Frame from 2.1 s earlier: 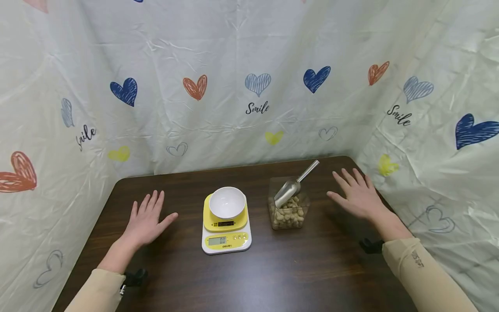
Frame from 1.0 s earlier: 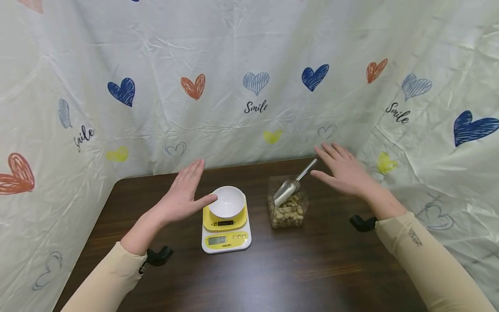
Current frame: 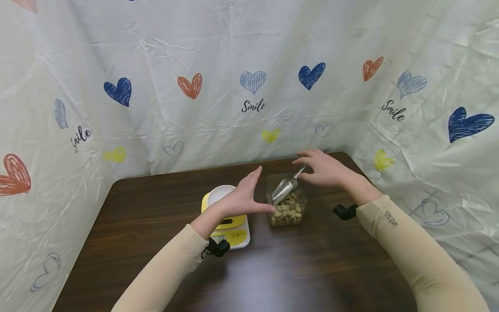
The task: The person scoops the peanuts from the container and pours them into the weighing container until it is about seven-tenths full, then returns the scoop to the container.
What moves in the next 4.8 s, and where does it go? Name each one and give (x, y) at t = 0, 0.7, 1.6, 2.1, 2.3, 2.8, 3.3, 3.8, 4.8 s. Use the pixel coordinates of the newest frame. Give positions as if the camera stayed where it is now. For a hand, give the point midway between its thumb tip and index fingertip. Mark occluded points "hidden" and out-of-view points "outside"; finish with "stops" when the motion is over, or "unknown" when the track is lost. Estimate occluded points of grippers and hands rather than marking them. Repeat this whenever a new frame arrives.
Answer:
right hand: (302, 170) (303, 175) (308, 176) (308, 174) (304, 175) (301, 181) (304, 184) stops

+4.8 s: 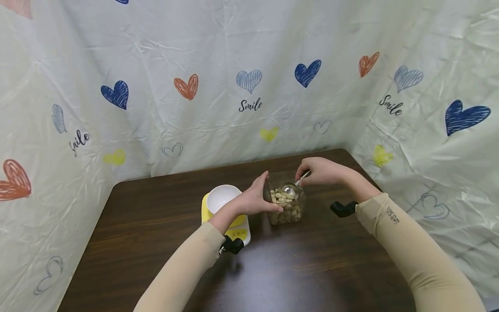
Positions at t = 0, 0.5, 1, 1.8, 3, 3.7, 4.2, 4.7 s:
metal scoop: (291, 189) (291, 188) (290, 186) (294, 178) (299, 172) (274, 168) (255, 174) (248, 181)
scoopful of peanuts: hidden hidden (283, 194) (286, 185) (290, 177) (267, 173) (248, 179) (243, 185)
right hand: (305, 184) (307, 180) (306, 180) (311, 171) (319, 167) (297, 163) (277, 168) (269, 175)

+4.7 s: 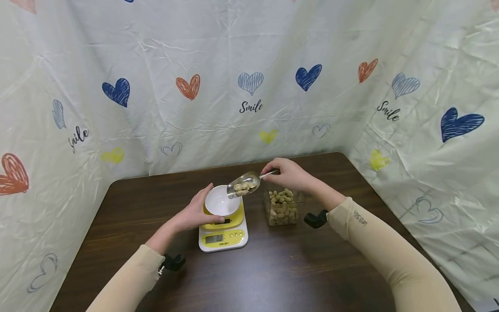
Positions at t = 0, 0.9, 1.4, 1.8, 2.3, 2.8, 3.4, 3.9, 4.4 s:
metal scoop: (248, 182) (248, 183) (259, 176) (273, 170) (292, 168) (292, 178) (288, 179) (286, 185) (288, 188)
scoopful of peanuts: (243, 185) (223, 205) stops
left hand: (224, 202) (224, 202) (223, 200) (224, 190) (251, 185) (276, 191) unknown
right hand: (269, 177) (267, 177) (279, 170) (294, 164) (314, 161) (312, 170) (304, 172) (301, 177) (301, 179)

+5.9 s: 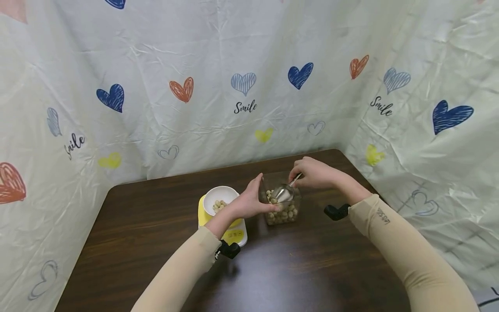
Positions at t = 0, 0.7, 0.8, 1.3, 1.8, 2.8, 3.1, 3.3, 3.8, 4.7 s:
metal scoop: (285, 192) (286, 190) (286, 190) (286, 187) (286, 187) (288, 184) (292, 182) (288, 185) (289, 184) (293, 171)
scoopful of peanuts: hidden hidden hidden hidden hidden hidden hidden (274, 197) (274, 196) (278, 181)
right hand: (298, 186) (301, 183) (302, 182) (302, 180) (301, 181) (303, 178) (307, 176) (304, 178) (305, 178) (312, 167)

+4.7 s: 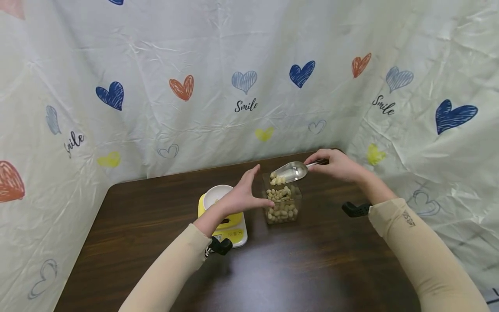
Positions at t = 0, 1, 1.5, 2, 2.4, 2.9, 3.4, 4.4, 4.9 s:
metal scoop: (294, 171) (255, 170) (244, 177) (242, 180) (241, 181) (261, 170) (286, 168) (286, 179) (287, 183)
scoopful of peanuts: (278, 180) (238, 179) (229, 187) (228, 191) (223, 202) (223, 202) hidden hidden hidden
left hand: (272, 183) (218, 195) (219, 201) (219, 202) (220, 202) (218, 189) (255, 183) (277, 187) (276, 186)
right hand: (313, 166) (274, 166) (261, 173) (259, 175) (259, 175) (280, 163) (306, 162) (299, 172) (296, 172)

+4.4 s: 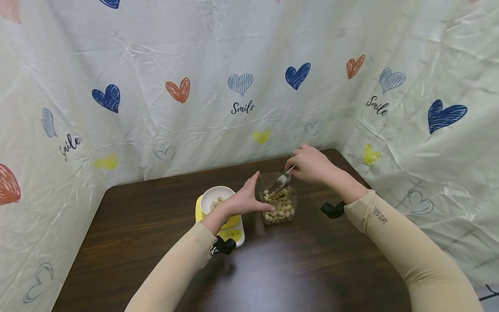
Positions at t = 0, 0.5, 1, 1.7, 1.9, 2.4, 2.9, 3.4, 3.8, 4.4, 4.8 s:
right hand: (295, 173) (292, 174) (288, 176) (292, 174) (292, 174) (292, 183) (291, 181) (296, 181) (300, 182) (302, 179) (303, 179)

